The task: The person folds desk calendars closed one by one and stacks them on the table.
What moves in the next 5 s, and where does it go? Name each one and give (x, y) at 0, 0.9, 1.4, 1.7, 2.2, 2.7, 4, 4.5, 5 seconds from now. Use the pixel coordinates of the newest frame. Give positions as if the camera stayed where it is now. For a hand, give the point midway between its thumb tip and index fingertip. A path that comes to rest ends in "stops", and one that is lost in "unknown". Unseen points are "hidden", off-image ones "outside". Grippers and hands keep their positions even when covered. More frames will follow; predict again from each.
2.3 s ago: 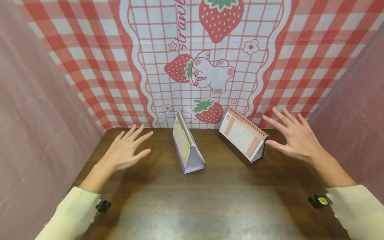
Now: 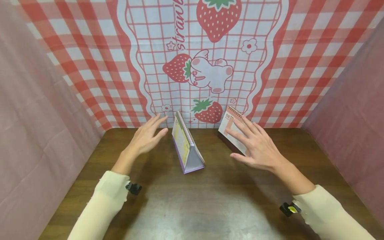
left hand: (171, 123) (179, 118) (179, 118) (181, 119) (182, 120) (182, 120) (186, 120) stops
right hand: (231, 142) (222, 142) (217, 144) (215, 145) (212, 148) (210, 150) (205, 158) stops

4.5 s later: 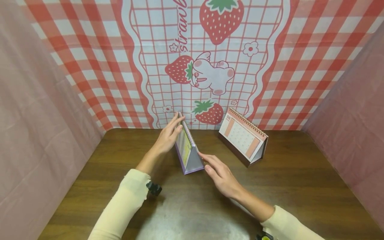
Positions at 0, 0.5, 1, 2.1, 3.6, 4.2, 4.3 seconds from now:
desk calendar with purple base: (188, 145) (188, 145) (188, 146) (190, 143) (190, 138) (187, 137) (187, 137)
left hand: (187, 121) (187, 121) (187, 121) (187, 121) (185, 120) (174, 98) (173, 96)
right hand: (205, 159) (206, 158) (208, 157) (211, 151) (202, 143) (197, 145) (196, 146)

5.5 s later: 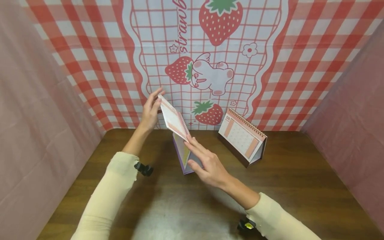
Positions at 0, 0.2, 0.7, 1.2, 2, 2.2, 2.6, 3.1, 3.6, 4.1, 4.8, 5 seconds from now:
desk calendar with purple base: (182, 138) (181, 139) (180, 140) (180, 142) (182, 144) (183, 144) (185, 145) stops
left hand: (165, 94) (161, 100) (155, 111) (156, 117) (167, 123) (169, 123) (172, 124) (175, 119) (180, 118) (182, 118) (186, 122) (186, 122)
right hand: (190, 151) (190, 151) (190, 153) (190, 155) (190, 157) (190, 157) (190, 157) (195, 151) (203, 156) (207, 156) (204, 157) (203, 157)

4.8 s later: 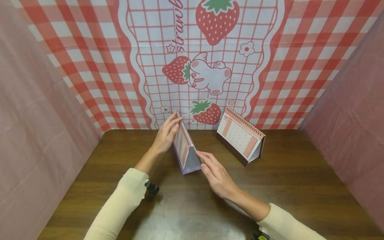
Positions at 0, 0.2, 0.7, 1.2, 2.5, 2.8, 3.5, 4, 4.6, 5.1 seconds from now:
desk calendar with purple base: (186, 145) (186, 146) (186, 145) (187, 145) (189, 139) (188, 138) (186, 137) (183, 139) (180, 138) (179, 139)
right hand: (202, 157) (202, 157) (203, 156) (205, 154) (204, 146) (201, 146) (196, 148) (193, 150) (191, 151) (190, 154)

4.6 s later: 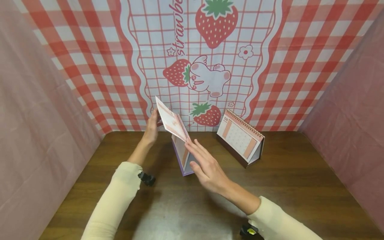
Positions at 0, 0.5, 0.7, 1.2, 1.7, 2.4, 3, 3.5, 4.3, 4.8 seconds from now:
desk calendar with purple base: (181, 139) (179, 141) (179, 141) (178, 143) (179, 145) (183, 146) (185, 146) stops
left hand: (164, 108) (156, 112) (153, 113) (152, 120) (160, 127) (170, 133) (170, 128) (177, 126) (181, 119) (184, 120)
right hand: (191, 153) (190, 156) (190, 157) (188, 159) (188, 160) (189, 159) (197, 153) (204, 157) stops

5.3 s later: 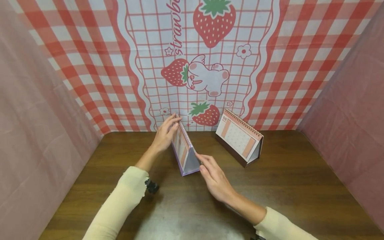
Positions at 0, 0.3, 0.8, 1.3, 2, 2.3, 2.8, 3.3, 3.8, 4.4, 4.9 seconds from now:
desk calendar with purple base: (185, 147) (186, 147) (186, 147) (186, 147) (188, 145) (188, 143) (188, 143) (188, 141) (187, 139) (184, 138) (181, 140)
left hand: (183, 121) (183, 121) (183, 121) (183, 121) (183, 121) (183, 122) (183, 121) (183, 121) (182, 121) (177, 116) (165, 104)
right hand: (201, 159) (202, 158) (202, 158) (202, 158) (205, 153) (206, 151) (206, 147) (204, 145) (199, 145) (194, 147) (189, 150)

